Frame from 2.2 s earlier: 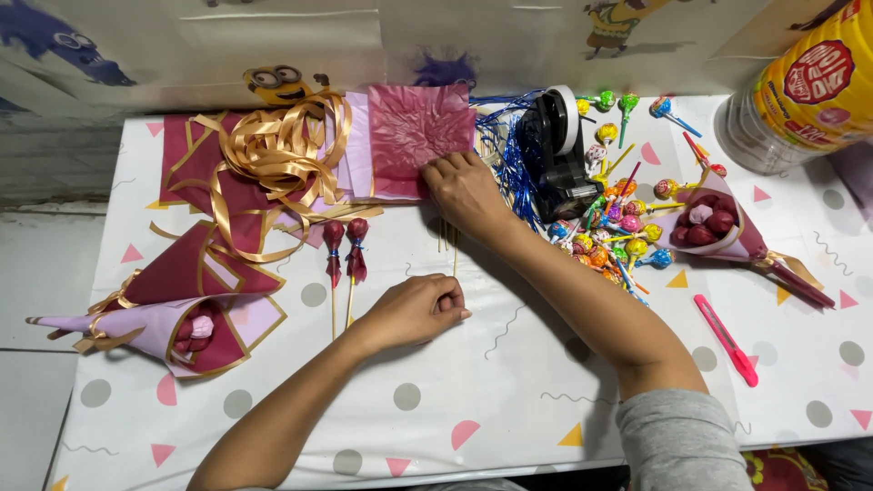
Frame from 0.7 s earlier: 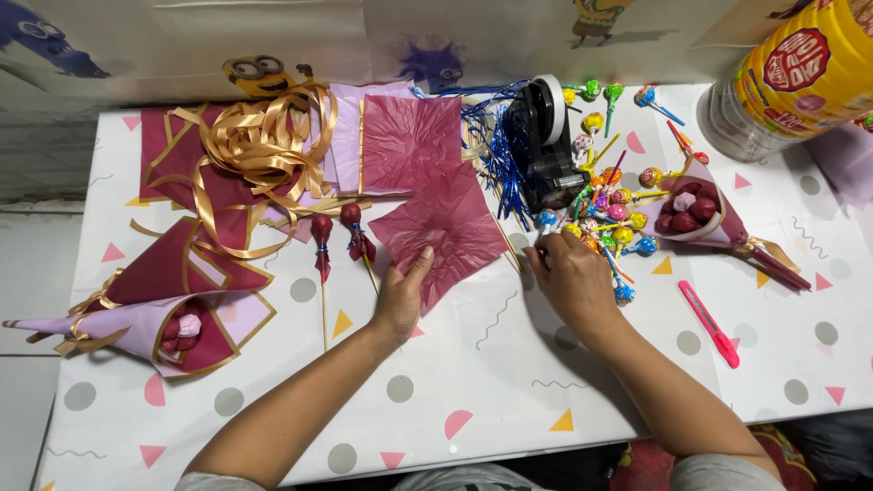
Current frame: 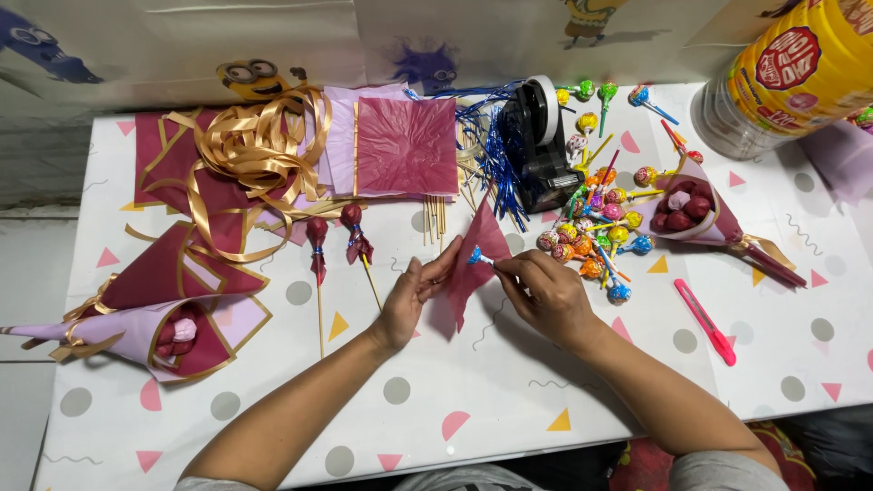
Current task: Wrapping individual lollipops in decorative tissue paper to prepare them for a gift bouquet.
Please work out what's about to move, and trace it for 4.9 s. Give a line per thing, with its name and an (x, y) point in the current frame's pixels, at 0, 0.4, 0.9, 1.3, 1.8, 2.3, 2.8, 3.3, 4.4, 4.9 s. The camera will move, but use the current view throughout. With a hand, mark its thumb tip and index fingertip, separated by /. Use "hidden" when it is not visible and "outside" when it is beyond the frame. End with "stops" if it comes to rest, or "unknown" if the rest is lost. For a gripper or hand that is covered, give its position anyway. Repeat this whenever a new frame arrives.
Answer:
maroon tissue paper sheet: (473, 262) (481, 278) (472, 265) (471, 264) (470, 269) (472, 275) (473, 271) (477, 272) (470, 270) (477, 297)
blue lollipop: (477, 256) (470, 270) (479, 275) (486, 279) (473, 274) (482, 276) (491, 279) (501, 281) hidden hidden
left hand: (415, 259)/(457, 238) (461, 278)/(463, 249) (454, 271)/(444, 237) (459, 276)/(429, 225) (454, 279)/(441, 259) (456, 271)/(463, 257) (461, 280)/(445, 242) (466, 281)/(457, 250) (458, 273)/(450, 245) (472, 291)/(469, 258)
right hand: (499, 269)/(496, 267) (499, 281)/(492, 278) (482, 297)/(481, 291) (484, 285)/(503, 265) (491, 279)/(495, 262) (501, 271)/(500, 262) (507, 265)/(511, 236) (477, 284)/(489, 265) (489, 284)/(489, 284) (505, 313)/(489, 293)

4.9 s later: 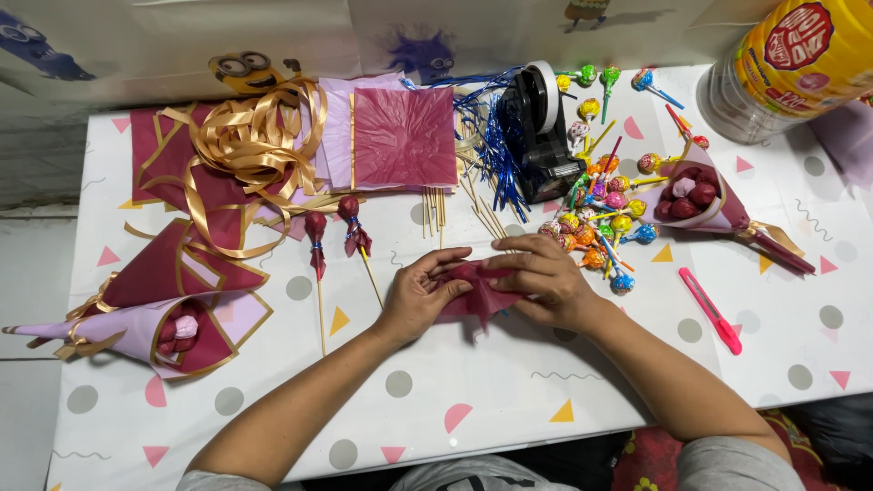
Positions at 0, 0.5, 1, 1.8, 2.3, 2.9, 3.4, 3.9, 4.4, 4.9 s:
maroon tissue paper sheet: (477, 291) (471, 279) (462, 282) (477, 273) (464, 276) (462, 283) (451, 277) (455, 269) (462, 251) (477, 259)
left hand: (473, 284)/(469, 251) (467, 277)/(458, 247) (464, 274)/(457, 250) (458, 270)/(457, 244) (462, 278)/(463, 254) (465, 284)/(468, 268) (455, 276)/(458, 258) (458, 276)/(433, 280) (462, 280)/(468, 278) (466, 285)/(474, 284)
right hand: (506, 306)/(490, 286) (502, 310)/(489, 247) (476, 286)/(470, 286) (501, 260)/(519, 244) (479, 281)/(483, 267) (479, 286)/(487, 274) (471, 296)/(466, 278) (473, 290)/(470, 283) (474, 298)/(462, 276) (497, 292)/(467, 282)

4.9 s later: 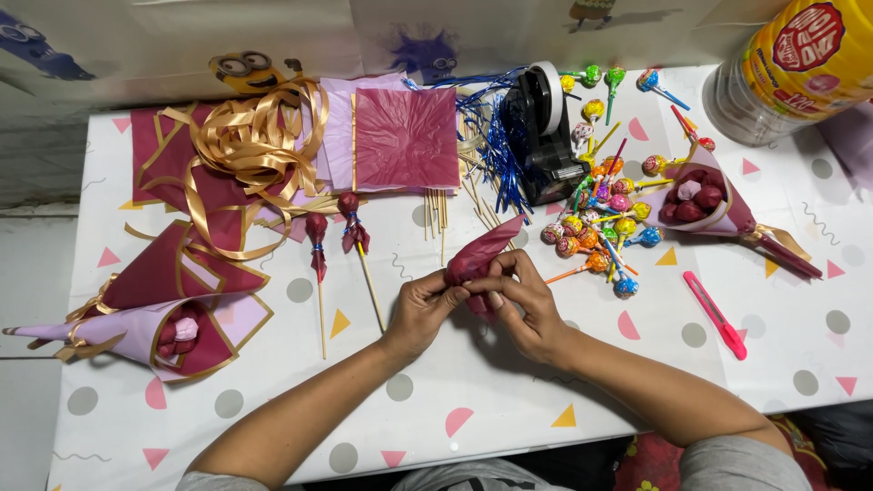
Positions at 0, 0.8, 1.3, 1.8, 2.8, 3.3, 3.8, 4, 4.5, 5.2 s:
maroon tissue paper sheet: (479, 261) (475, 260) (469, 257) (473, 265) (453, 242) (451, 243) (448, 237) (450, 240) (466, 256) (468, 255)
left hand: (468, 287)/(476, 286) (462, 276)/(470, 268) (457, 271)/(464, 265) (466, 276)/(472, 271) (444, 251)/(453, 240) (446, 256)/(450, 237) (443, 255)/(443, 242) (445, 256)/(445, 246) (472, 271)/(472, 268) (470, 274)/(471, 271)
right hand: (499, 295)/(469, 284) (487, 280)/(468, 258) (485, 284)/(459, 266) (487, 283)/(467, 260) (453, 308)/(470, 298) (480, 272)/(485, 270) (492, 263)/(494, 261) (489, 264)/(494, 262) (502, 256)/(498, 256) (502, 258)/(499, 260)

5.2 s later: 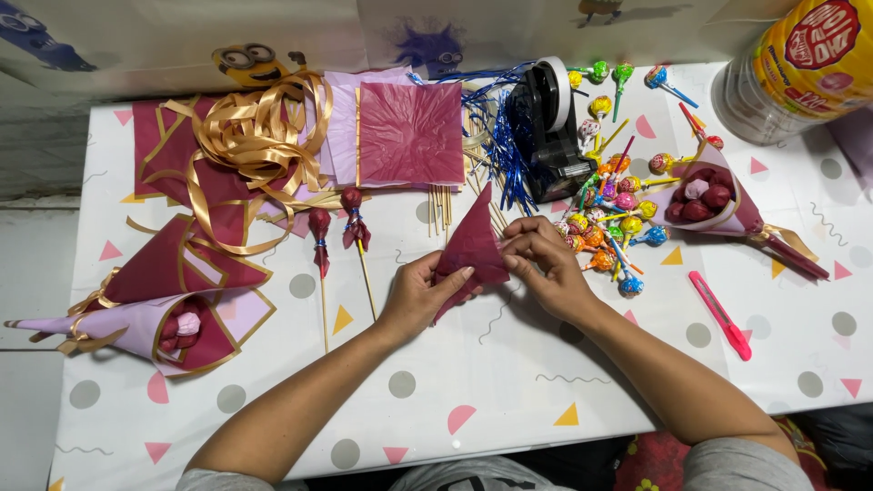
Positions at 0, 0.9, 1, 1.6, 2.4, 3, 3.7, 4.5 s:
maroon tissue paper sheet: (472, 252) (482, 254) (482, 255) (482, 253) (476, 256) (479, 255) (484, 286) (473, 283)
left hand: (475, 271)/(475, 268) (457, 264)/(457, 250) (458, 264)/(457, 249) (464, 266)/(459, 237) (461, 270)/(454, 244) (459, 268)/(459, 248) (475, 292)/(474, 259) (473, 280)/(466, 252)
right hand: (506, 256)/(503, 257) (480, 271)/(488, 254) (480, 271)/(486, 255) (490, 279)/(483, 257) (494, 277)/(489, 270) (493, 280)/(487, 276) (500, 268)/(493, 262) (491, 296)/(493, 260)

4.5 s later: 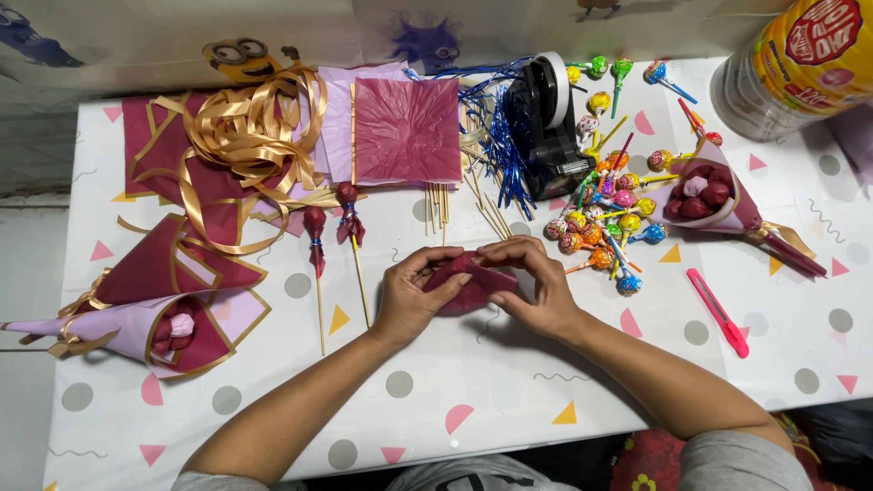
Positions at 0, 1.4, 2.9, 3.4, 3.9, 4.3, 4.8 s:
maroon tissue paper sheet: (471, 282) (468, 286) (478, 299) (485, 300) (482, 274) (483, 266) (475, 265)
left hand: (470, 279)/(464, 251) (471, 295)/(470, 269) (457, 272)/(467, 244) (474, 296)/(476, 264) (468, 280)/(454, 252) (467, 277)/(450, 254) (465, 276)/(445, 262)
right hand: (489, 295)/(491, 259) (490, 282)/(498, 268) (484, 281)/(481, 269) (480, 290)/(489, 279) (493, 299)/(522, 268) (490, 275)/(513, 276) (477, 284)/(475, 280)

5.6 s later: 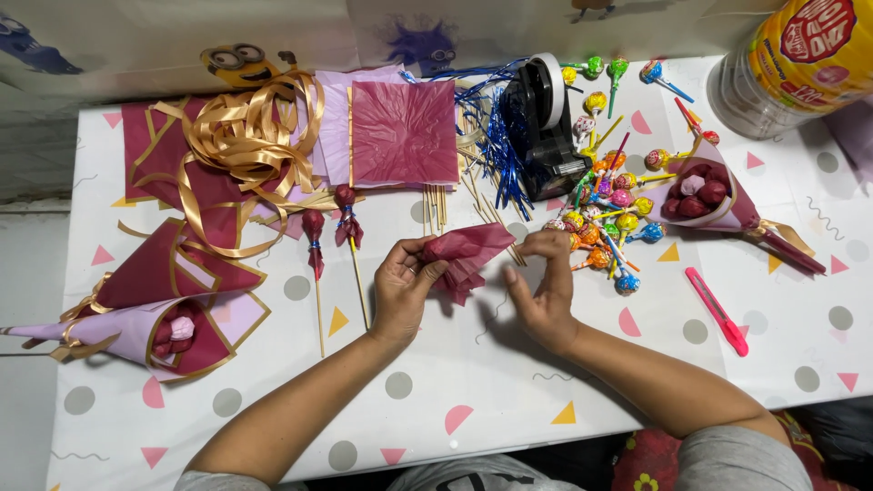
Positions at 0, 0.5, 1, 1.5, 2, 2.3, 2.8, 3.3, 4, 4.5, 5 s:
maroon tissue paper sheet: (464, 255) (463, 259) (464, 264) (462, 270) (464, 269) (465, 273) (461, 283) (453, 280) (473, 281) (470, 282) (462, 303)
left hand: (447, 258)/(432, 239) (442, 259)/(433, 237) (451, 268)/(444, 244) (455, 272)/(449, 250) (461, 275)/(448, 250) (462, 275)/(453, 247) (472, 281)/(463, 257) (475, 287)/(454, 267) (471, 279)/(470, 279) (465, 277)/(466, 276) (469, 300)/(466, 295)
right hand: (512, 269)/(519, 252) (501, 259)/(508, 242) (473, 276)/(482, 249) (477, 275)/(483, 277) (478, 290)/(458, 269) (486, 291)/(471, 276) (474, 290)/(473, 286) (482, 309)/(461, 284) (482, 281)/(483, 260) (478, 291)/(480, 267) (477, 312)/(474, 299)

